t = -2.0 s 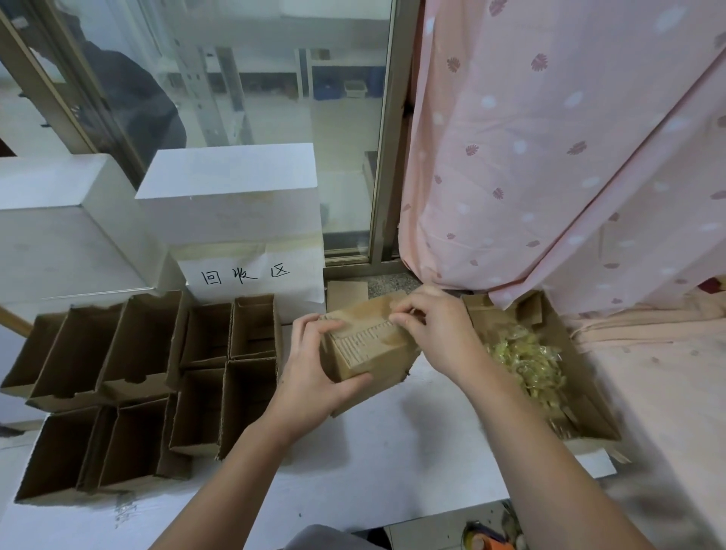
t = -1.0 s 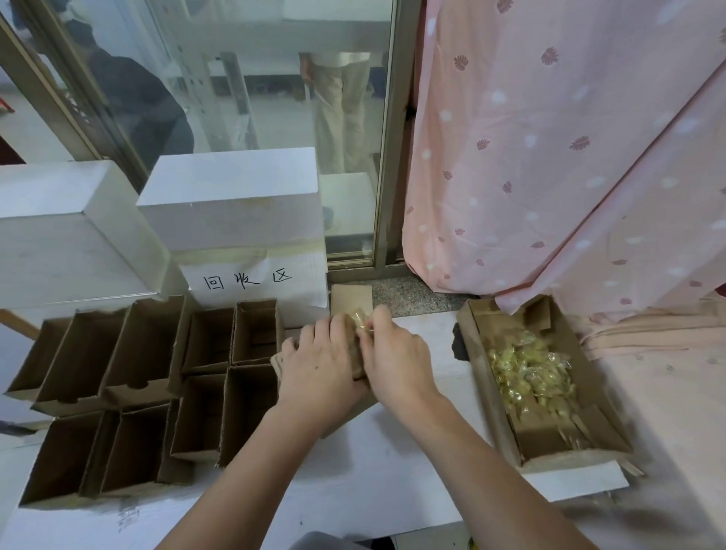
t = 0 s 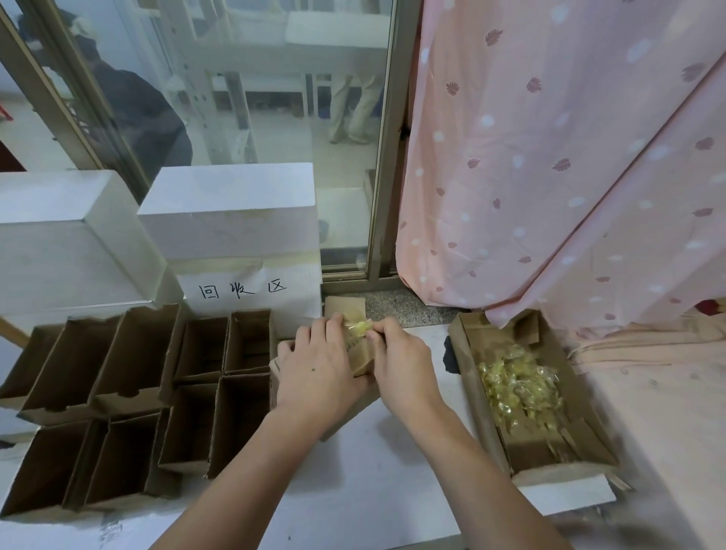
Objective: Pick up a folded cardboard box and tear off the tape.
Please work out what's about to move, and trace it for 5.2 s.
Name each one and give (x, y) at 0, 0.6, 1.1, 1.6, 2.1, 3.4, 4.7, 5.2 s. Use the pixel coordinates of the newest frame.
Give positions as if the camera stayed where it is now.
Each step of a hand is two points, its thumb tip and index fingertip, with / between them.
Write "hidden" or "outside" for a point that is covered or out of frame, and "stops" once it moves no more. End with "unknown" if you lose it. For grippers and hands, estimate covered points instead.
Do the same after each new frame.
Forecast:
small brown cardboard box: (343, 374) (345, 358) (342, 360) (345, 387) (346, 419) (354, 470) (348, 420) (351, 406)
strip of yellowish clear tape: (360, 328) (374, 321) (366, 324) (343, 335) (336, 350) (341, 387) (362, 371) (368, 359)
left hand: (375, 359)/(334, 316) (383, 356)/(344, 319) (382, 363)/(332, 322) (376, 361)/(324, 317) (367, 397)/(331, 340) (379, 450)/(347, 377) (382, 416)/(337, 343) (381, 406)/(342, 333)
right hand: (371, 330)/(370, 330) (384, 327)/(386, 326) (372, 338)/(377, 338) (362, 354)/(366, 325) (375, 350)/(362, 341) (372, 395)/(380, 403) (395, 371)/(391, 384) (389, 368)/(396, 389)

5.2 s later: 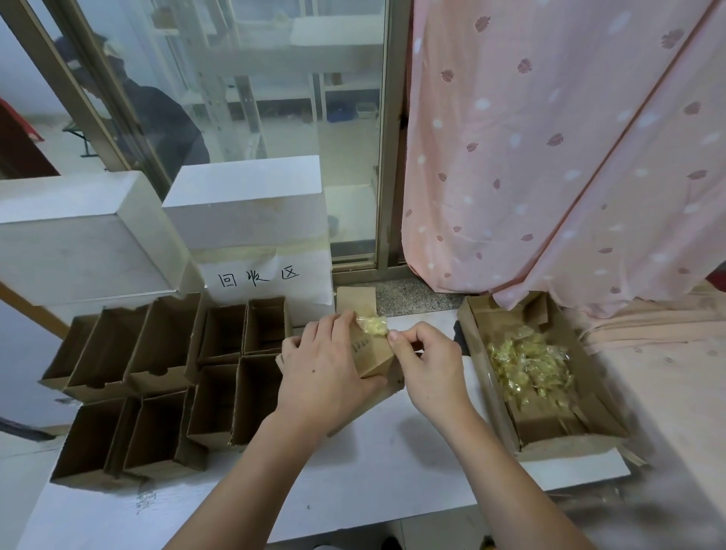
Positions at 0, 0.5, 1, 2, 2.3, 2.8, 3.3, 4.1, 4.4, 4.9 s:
small brown cardboard box: (358, 369) (356, 362) (354, 355) (352, 330) (349, 344) (358, 372) (368, 365) (377, 385) (379, 380) (391, 359)
strip of yellowish clear tape: (373, 325) (368, 305) (368, 303) (366, 283) (357, 296) (379, 327) (393, 330) (400, 343) (405, 325) (414, 310)
left hand: (387, 368)/(349, 304) (375, 359)/(345, 292) (368, 360)/(346, 293) (367, 341)/(355, 267) (368, 351)/(357, 276) (381, 379)/(371, 303) (395, 389)/(379, 317) (385, 403)/(377, 323) (385, 395)/(379, 315) (390, 365)/(386, 298)
right hand: (393, 333)/(400, 352) (388, 342)/(379, 321) (397, 316)/(379, 313) (402, 293)/(385, 288) (400, 323)/(358, 293) (394, 348)/(374, 327) (408, 336)/(406, 333) (398, 343)/(394, 331) (410, 326)/(401, 314) (410, 319)/(411, 295)

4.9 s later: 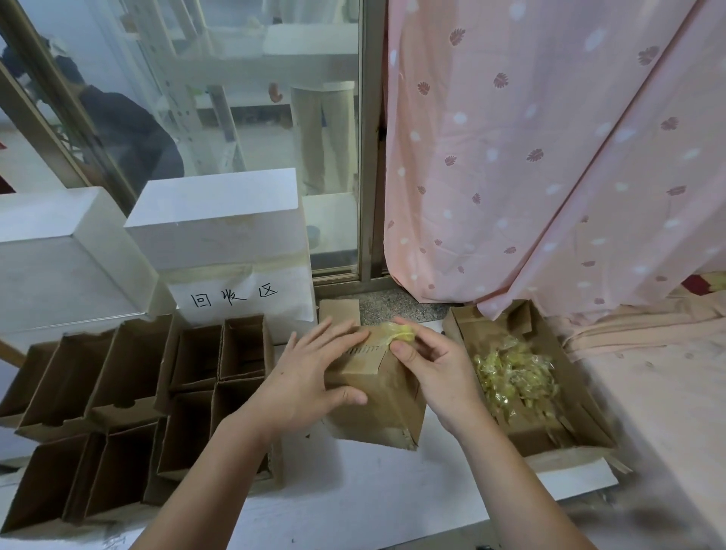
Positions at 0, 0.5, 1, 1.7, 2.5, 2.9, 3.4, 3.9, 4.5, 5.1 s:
small brown cardboard box: (374, 388) (369, 389) (334, 363) (326, 368) (356, 387) (389, 377) (460, 374) (461, 362) (456, 358) (429, 357)
strip of yellowish clear tape: (397, 333) (392, 334) (382, 325) (352, 350) (368, 361) (411, 346) (483, 344) (493, 336) (478, 328) (478, 340)
left hand: (373, 394)/(367, 320) (366, 370)/(359, 321) (332, 341)/(336, 302) (351, 371)/(323, 326) (372, 385)/(355, 339) (408, 374)/(386, 329) (479, 368)/(448, 327) (485, 362)/(453, 320) (479, 348)/(442, 316) (451, 356)/(420, 319)
right hand: (393, 344)/(394, 318) (390, 341)/(384, 336) (392, 332)/(378, 310) (347, 364)/(339, 335) (358, 365)/(370, 355) (399, 349)/(408, 344) (475, 339)/(478, 341) (492, 322)/(487, 331) (466, 334)/(472, 321) (472, 347)/(476, 331)

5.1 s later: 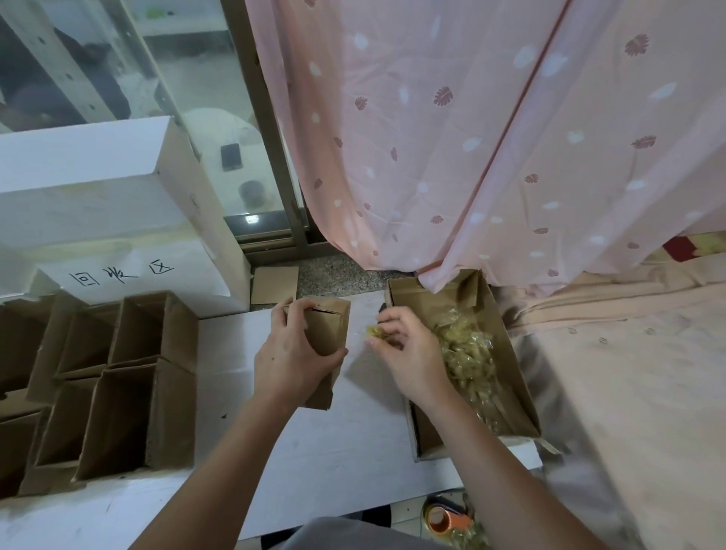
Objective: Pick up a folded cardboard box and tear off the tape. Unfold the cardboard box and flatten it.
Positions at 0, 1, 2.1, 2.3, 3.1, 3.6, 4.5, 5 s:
small brown cardboard box: (320, 350) (339, 362) (225, 411) (231, 414) (221, 373) (239, 376) (229, 353) (222, 354)
strip of yellowish clear tape: (375, 331) (415, 341) hidden hidden hidden hidden hidden hidden
left hand: (347, 349)/(314, 306) (367, 368)/(335, 316) (181, 390)/(178, 368) (189, 397)/(185, 367) (216, 393)/(185, 365) (201, 383)/(156, 332) (213, 370)/(142, 314) (218, 380)/(154, 322)
right hand: (368, 340)/(374, 321) (405, 342)/(412, 324) (258, 376)/(271, 352) (263, 369)/(277, 350) (223, 418)/(257, 341) (289, 373)/(298, 308) (265, 356)/(288, 290) (259, 325)/(286, 273)

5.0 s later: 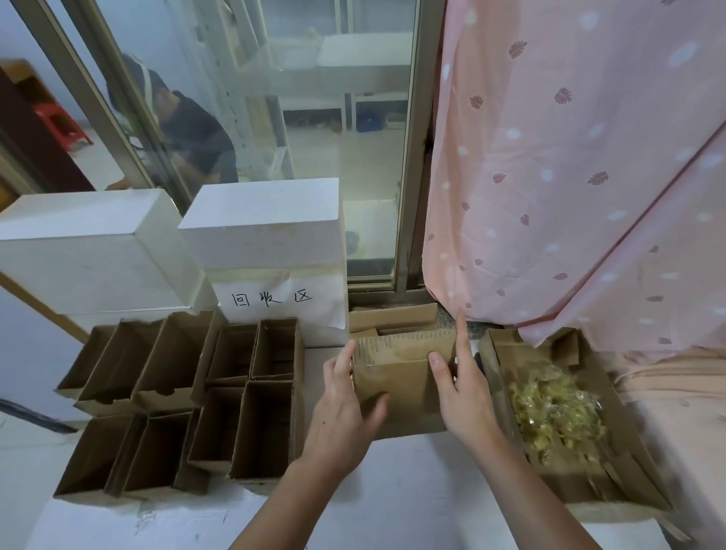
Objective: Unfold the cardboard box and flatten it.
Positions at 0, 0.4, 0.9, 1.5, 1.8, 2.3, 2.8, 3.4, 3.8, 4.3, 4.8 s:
small brown cardboard box: (400, 372) (399, 373) (396, 381) (385, 414) (396, 408) (399, 397) (405, 393) (417, 391) (416, 377) (419, 385) (420, 370)
left hand: (385, 397)/(353, 337) (382, 392)/(364, 352) (382, 415)/(381, 372) (376, 414)/(336, 384) (380, 414)/(352, 376) (383, 406)/(366, 364) (384, 400)/(371, 362) (352, 387)/(372, 359) (366, 370)/(360, 337) (394, 375)/(373, 330) (397, 364)/(370, 320)
right hand: (434, 350)/(461, 308) (435, 379)/(451, 336) (432, 408)/(430, 369) (421, 439)/(409, 391) (429, 427)/(409, 392) (423, 410)/(414, 386) (427, 417)/(427, 396) (442, 418)/(463, 377) (444, 393)/(463, 352) (454, 357)/(484, 319) (454, 368)/(473, 327)

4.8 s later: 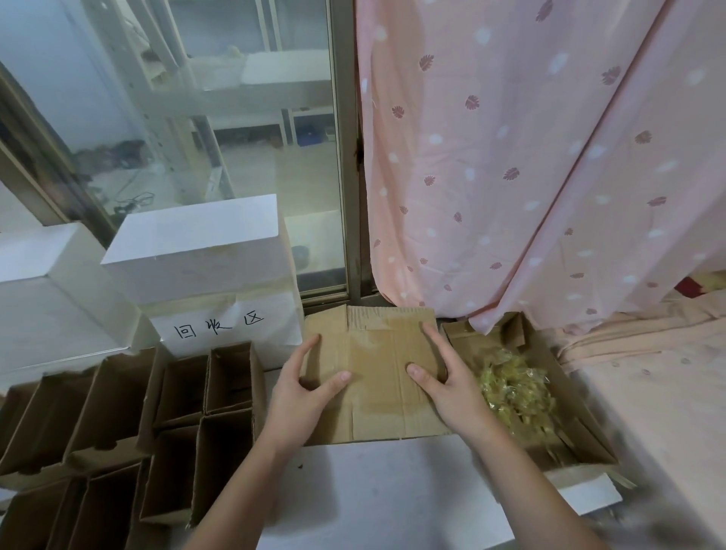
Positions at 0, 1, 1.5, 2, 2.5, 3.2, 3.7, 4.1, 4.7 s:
small brown cardboard box: (374, 374) (379, 436) (360, 462) (355, 470) (347, 412) (344, 396) stops
left hand: (351, 372)/(321, 333) (361, 456)/(320, 389) (345, 480)/(312, 427) (351, 488)/(336, 453) (340, 425)/(327, 396) (338, 411)/(328, 381) (321, 379)/(314, 349) (186, 370)/(173, 328) outside
right hand: (408, 367)/(421, 324) (399, 443)/(411, 376) (386, 464)/(389, 422) (387, 491)/(377, 455) (378, 424)/(357, 389) (366, 402)/(359, 391) (347, 367)/(340, 350) (205, 362)/(192, 329) outside

